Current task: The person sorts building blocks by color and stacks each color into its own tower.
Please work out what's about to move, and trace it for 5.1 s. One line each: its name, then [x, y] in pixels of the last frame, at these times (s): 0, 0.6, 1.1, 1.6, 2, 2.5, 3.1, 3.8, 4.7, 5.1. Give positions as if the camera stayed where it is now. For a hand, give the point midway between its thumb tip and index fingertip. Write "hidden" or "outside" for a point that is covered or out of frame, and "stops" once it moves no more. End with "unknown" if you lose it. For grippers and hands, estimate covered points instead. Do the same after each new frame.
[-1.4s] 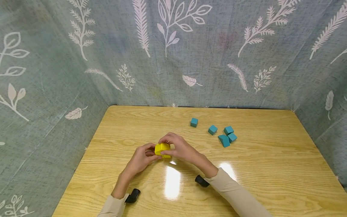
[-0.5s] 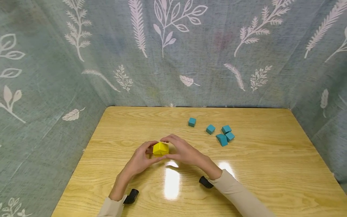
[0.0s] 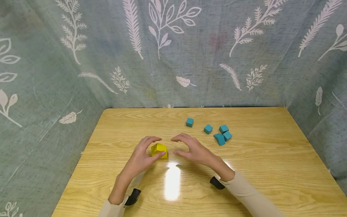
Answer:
teal cube: [208, 129] [208, 129] [208, 129] [208, 129] [208, 129] [208, 129] [207, 130] [203, 137] [199, 150] [198, 154]
left hand: [159, 147] [174, 146] [187, 145] [196, 142] [201, 136] [204, 130] [202, 131] [199, 138] [195, 152] [194, 156]
right hand: [168, 148] [186, 145] [197, 142] [204, 137] [207, 131] [206, 128] [203, 131] [200, 138] [196, 153] [196, 156]

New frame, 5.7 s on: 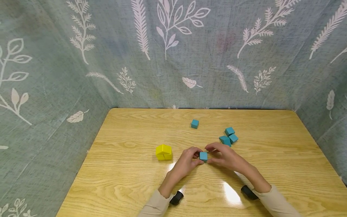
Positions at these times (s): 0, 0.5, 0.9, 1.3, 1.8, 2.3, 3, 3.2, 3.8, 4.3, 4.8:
teal cube: [234, 139] [234, 139] [234, 139] [234, 139] [236, 142] [230, 147] [215, 154] [212, 155] stops
right hand: [204, 156] [218, 144] [225, 142] [227, 141] [232, 144] [226, 149] [212, 156] [209, 157] [208, 158] [212, 150] [221, 136]

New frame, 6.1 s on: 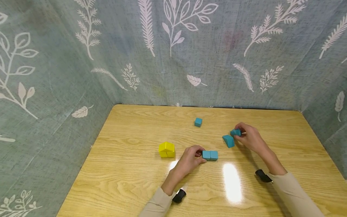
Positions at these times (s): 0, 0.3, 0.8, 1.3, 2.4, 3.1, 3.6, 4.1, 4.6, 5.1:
teal cube: [235, 133] [236, 133] [233, 135] [224, 140] [208, 152] stops
right hand: [231, 133] [232, 135] [229, 135] [221, 142] [204, 155] [203, 155] [203, 155] [206, 140] [205, 129] [200, 124]

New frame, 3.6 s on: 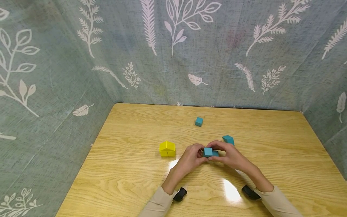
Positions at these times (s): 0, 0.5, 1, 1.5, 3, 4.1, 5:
teal cube: [199, 122] [199, 122] [199, 122] [199, 122] [203, 126] [216, 137] [217, 151]
right hand: [204, 155] [207, 140] [207, 129] [202, 123] [198, 127] [211, 138] [214, 152]

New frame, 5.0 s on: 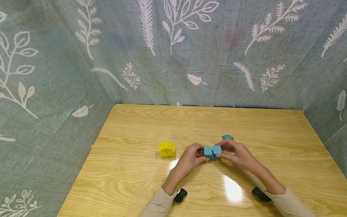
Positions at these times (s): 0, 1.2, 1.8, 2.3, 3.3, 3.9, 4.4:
teal triangular block: [228, 137] [228, 137] [229, 140] [229, 141] [222, 142] [215, 148] [212, 150]
right hand: [214, 152] [218, 150] [223, 141] [224, 142] [219, 143] [211, 149] [208, 151]

